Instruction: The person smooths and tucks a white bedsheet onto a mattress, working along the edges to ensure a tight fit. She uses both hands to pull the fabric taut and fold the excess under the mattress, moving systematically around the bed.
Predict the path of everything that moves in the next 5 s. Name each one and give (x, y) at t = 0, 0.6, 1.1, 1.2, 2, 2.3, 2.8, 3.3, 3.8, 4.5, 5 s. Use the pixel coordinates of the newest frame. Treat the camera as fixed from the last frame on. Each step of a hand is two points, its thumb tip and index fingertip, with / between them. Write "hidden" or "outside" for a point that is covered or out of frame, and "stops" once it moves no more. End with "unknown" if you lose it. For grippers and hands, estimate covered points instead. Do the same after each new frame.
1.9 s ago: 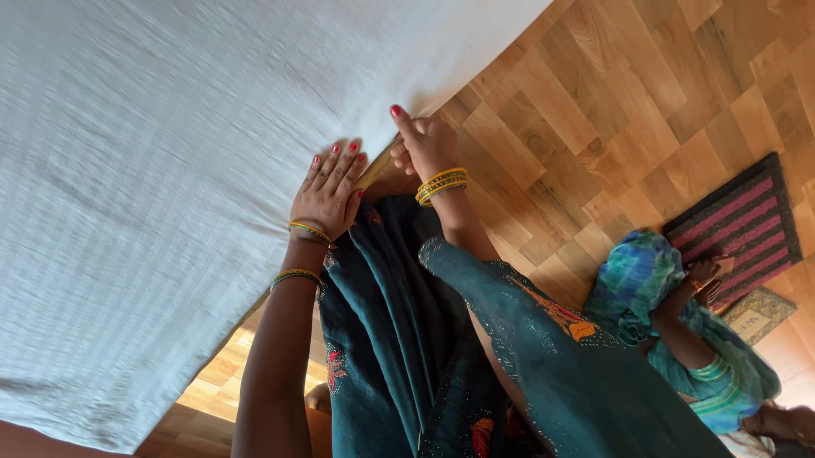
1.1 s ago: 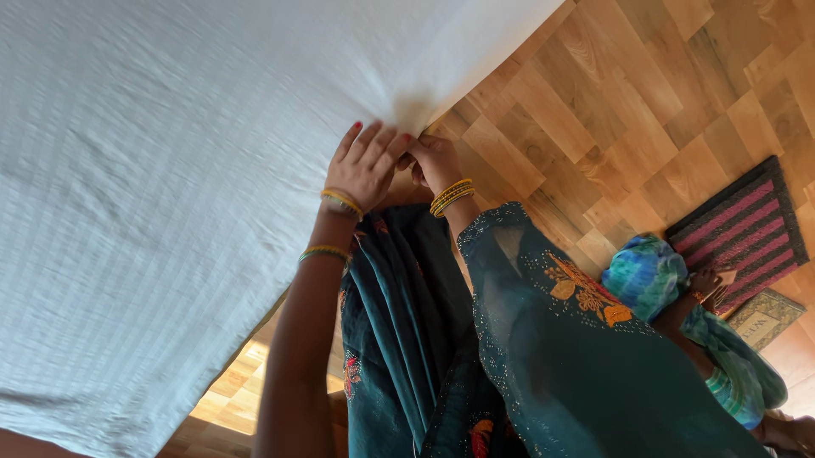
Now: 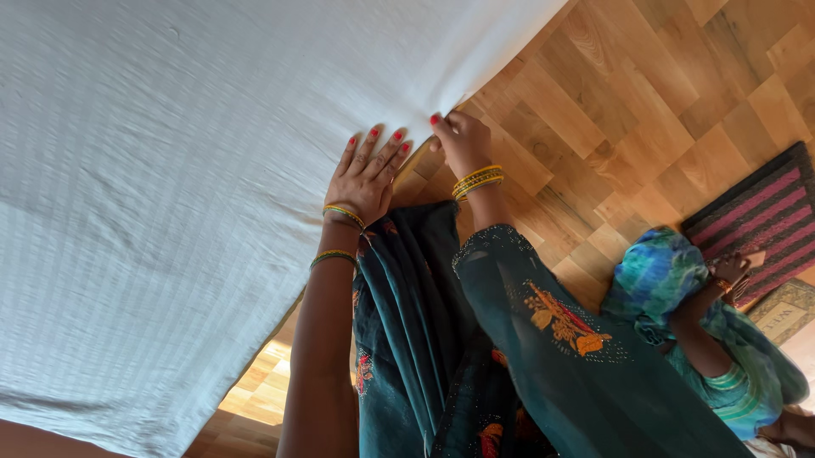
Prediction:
white bedsheet: (197, 155) (203, 135) (196, 100) (196, 89) (198, 28) (194, 21) (215, 2) outside outside outside outside
left hand: (391, 177)/(407, 143) (402, 179)/(410, 144) (407, 174)/(406, 144) (410, 162)/(410, 137) (428, 121)/(433, 80) (432, 121)/(447, 81) (460, 82)/(471, 39) (454, 86)/(471, 44) (462, 79)/(485, 42) (463, 82)/(483, 48) (479, 62)/(491, 35)
right hand: (433, 116)/(433, 135) (431, 117)/(438, 142) (428, 116)/(438, 133) (427, 119)/(440, 136) (469, 48)/(473, 82) (483, 58)/(469, 76) (476, 64)/(466, 77) outside/(508, 22) (519, 9)/(507, 25) (520, 13)/(509, 30) outside

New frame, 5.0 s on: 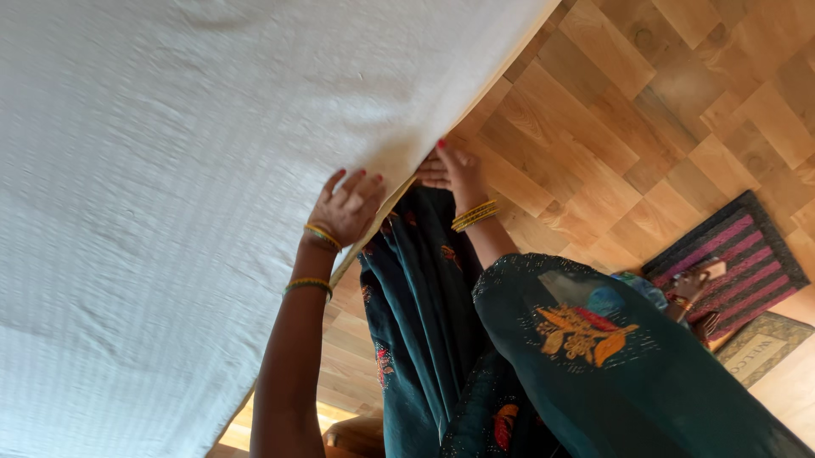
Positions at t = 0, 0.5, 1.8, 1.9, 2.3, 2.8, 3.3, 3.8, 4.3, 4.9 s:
white bedsheet: (206, 168) (223, 164) (233, 149) (236, 151) (235, 135) (226, 129) (256, 111) (331, 58) (367, 40) (367, 61)
left hand: (377, 206)/(383, 188) (404, 166)/(395, 123) (412, 182)/(420, 140) (412, 183)/(420, 141) (413, 182)/(420, 140) (410, 176)/(414, 136) (412, 176)/(417, 134) (413, 182)/(422, 142) (432, 163)/(418, 139) (452, 98)/(464, 82)
right hand: (439, 142)/(425, 156) (449, 99)/(444, 127) (392, 80)/(388, 22) (397, 78)/(388, 22) (402, 80)/(390, 26) (396, 73)/(383, 23) (400, 74)/(389, 25) (400, 81)/(388, 33) (523, 18)/(516, 39) outside/(505, 32)

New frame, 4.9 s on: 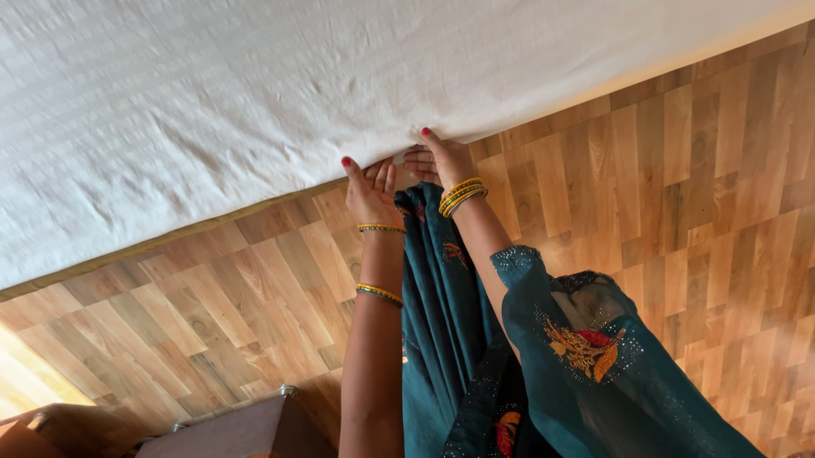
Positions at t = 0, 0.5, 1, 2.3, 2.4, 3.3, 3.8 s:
white bedsheet: (293, 89) (295, 101) (289, 107) (297, 105) (306, 107) (382, 67) (384, 69)
left hand: (344, 163)/(366, 158) (356, 169)/(360, 155) (351, 156)/(358, 146) (358, 157)/(382, 171) (355, 158)/(387, 169) (463, 120)/(467, 123) (461, 129)/(464, 135)
right hand: (425, 127)/(414, 144) (437, 142)/(420, 139) (423, 128)/(416, 125) (420, 139)/(415, 147) (420, 140)/(416, 148) (531, 105)/(513, 115) (528, 113)/(519, 127)

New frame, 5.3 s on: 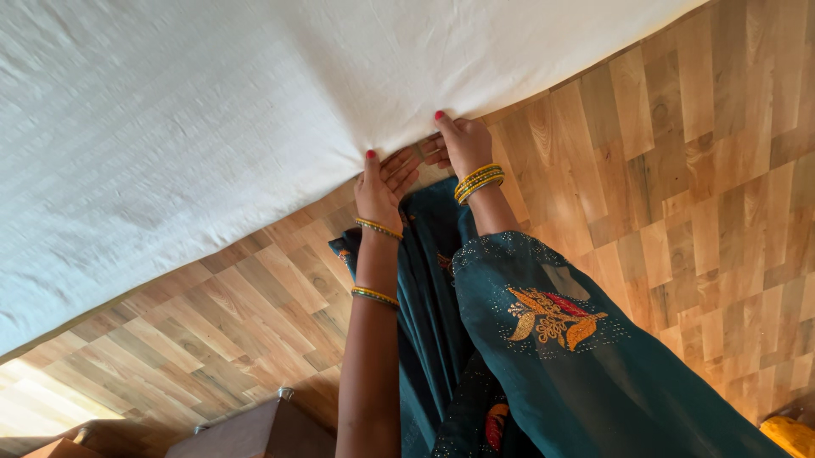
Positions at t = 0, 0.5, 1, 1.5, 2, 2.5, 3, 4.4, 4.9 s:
white bedsheet: (242, 104) (245, 105) (245, 84) (275, 62) (263, 50) (262, 24) outside outside outside
left hand: (367, 152)/(391, 151) (366, 153)/(389, 159) (422, 146)/(429, 147) (445, 121)/(448, 117) (442, 123)/(445, 117) (431, 126)/(461, 102) (430, 122)/(456, 103) (555, 64)/(581, 25) (554, 63)/(583, 28)
right hand: (437, 109)/(431, 135) (440, 113)/(436, 140) (440, 116)/(435, 137) (510, 105)/(496, 118) (532, 50)/(521, 85) (547, 55)/(540, 71) (545, 50)/(549, 77) (643, 5)/(623, 14) outside

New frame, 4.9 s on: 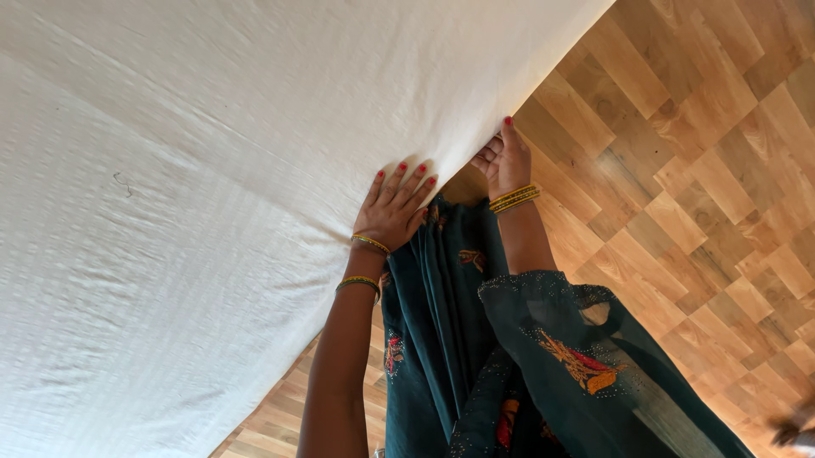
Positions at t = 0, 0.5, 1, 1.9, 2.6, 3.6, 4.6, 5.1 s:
white bedsheet: (227, 176) (250, 159) (269, 145) (297, 113) (301, 109) (312, 90) outside outside
left hand: (425, 208)/(433, 178) (429, 183)/(441, 161) (439, 183)/(446, 152) (474, 129)/(494, 90) (501, 134)/(497, 92) (492, 127)/(500, 93) (550, 26)/outside (551, 33)/outside
right hand: (508, 117)/(487, 122) (494, 103)/(492, 125) (499, 108)/(493, 119) (536, 56)/(523, 76) (538, 41)/(538, 66) (522, 18)/outside outside outside

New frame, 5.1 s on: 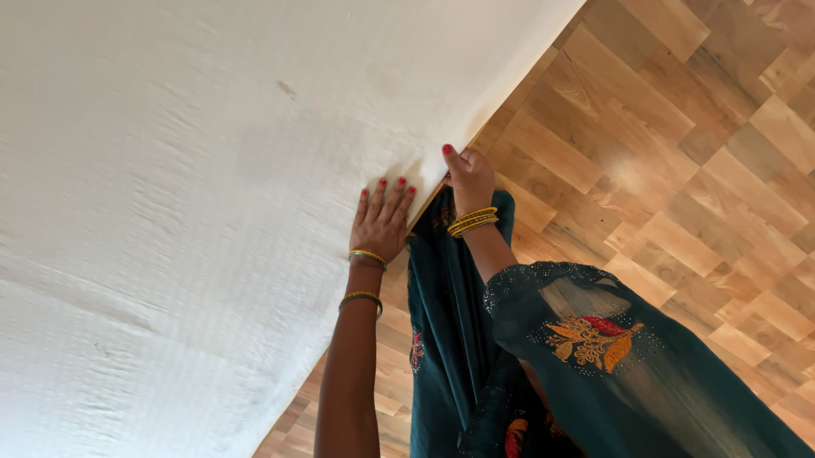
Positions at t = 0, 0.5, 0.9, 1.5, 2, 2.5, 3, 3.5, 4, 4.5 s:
white bedsheet: (227, 181) (226, 175) (240, 157) (242, 138) (245, 121) (259, 109) (300, 84) (315, 66) (330, 31) (344, 1)
left hand: (404, 215)/(412, 186) (409, 216)/(417, 191) (424, 172)/(436, 150) (436, 166)/(448, 131) (435, 168)/(450, 135) (461, 127)/(469, 103) (476, 96)/(489, 54) (483, 100)/(493, 65) (526, 30)/outside (530, 26)/outside
right hand: (447, 145)/(447, 159) (454, 137)/(454, 141) (467, 124)/(477, 123) (481, 75)/(478, 102) (487, 87)/(499, 118) (482, 92)/(497, 122) (560, 2)/(550, 30) outside/(543, 26) (546, 2)/(556, 24) outside

